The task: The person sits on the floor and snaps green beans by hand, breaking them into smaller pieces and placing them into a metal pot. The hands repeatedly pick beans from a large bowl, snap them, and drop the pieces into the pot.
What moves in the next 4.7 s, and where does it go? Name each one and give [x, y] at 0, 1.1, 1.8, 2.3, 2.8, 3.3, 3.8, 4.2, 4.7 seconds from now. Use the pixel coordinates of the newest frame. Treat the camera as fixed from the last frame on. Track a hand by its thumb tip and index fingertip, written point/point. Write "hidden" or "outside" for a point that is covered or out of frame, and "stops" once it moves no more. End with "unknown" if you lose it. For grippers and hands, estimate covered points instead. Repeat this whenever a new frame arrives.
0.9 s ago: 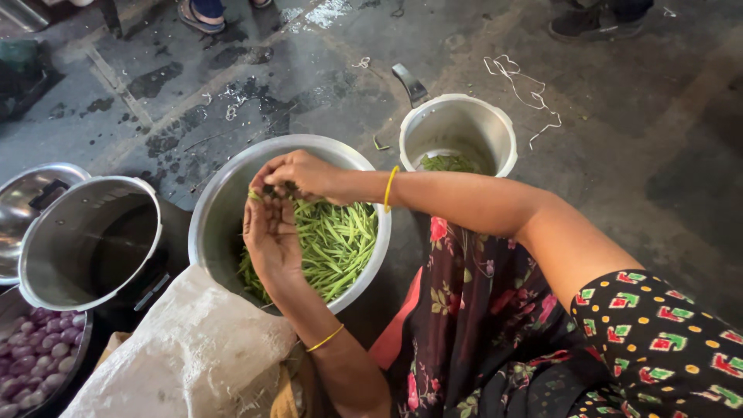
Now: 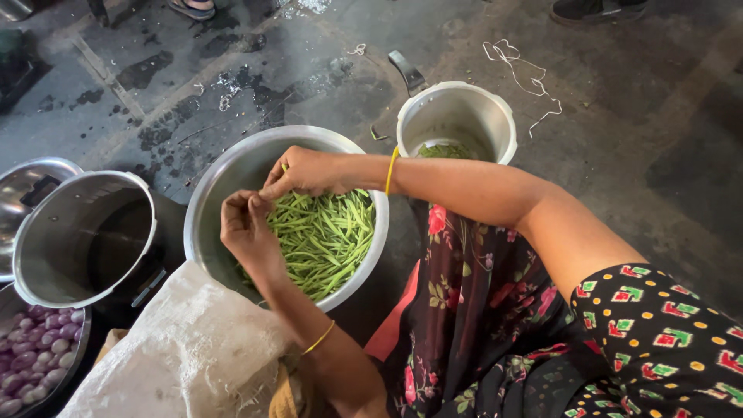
green bean pods: hidden hidden [297, 190] [269, 193] [247, 209] [252, 206] [269, 200] [271, 198] [273, 195]
left hand: [254, 197]/[256, 198] [350, 249]/[321, 233] [297, 193]/[295, 190] [267, 196]/[262, 190] [229, 212]/[234, 198] [242, 208]/[235, 196] [256, 200]/[249, 199] [263, 210]/[252, 198] [264, 195]/[265, 190]
right hand: [265, 196]/[270, 199] [413, 86]/[410, 88] [298, 194]/[289, 188] [272, 193]/[270, 188] [242, 203]/[235, 196] [265, 203]/[256, 189] [272, 199]/[258, 195] [283, 193]/[284, 184] [284, 191]/[276, 188]

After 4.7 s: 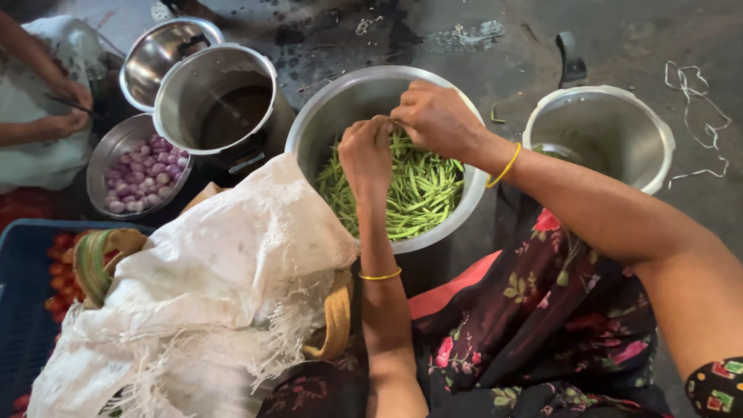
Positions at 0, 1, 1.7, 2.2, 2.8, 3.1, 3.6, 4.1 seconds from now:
green bean pods: [392, 125] [388, 129] [361, 132] [385, 129] [386, 133] [388, 124] [404, 109] [480, 83]
left hand: [385, 122]/[388, 118] [380, 123]/[389, 113] [351, 125]/[353, 114] [381, 131]/[379, 106] [383, 129]/[381, 124] [382, 122]/[387, 116] [390, 118]/[397, 113] [387, 199]/[367, 194]
right hand: [404, 126]/[398, 120] [391, 113]/[394, 104] [376, 151]/[383, 142] [395, 127]/[392, 122] [398, 132]/[399, 128] [399, 125]/[400, 118] [407, 81]/[410, 85] [481, 57]/[470, 68]

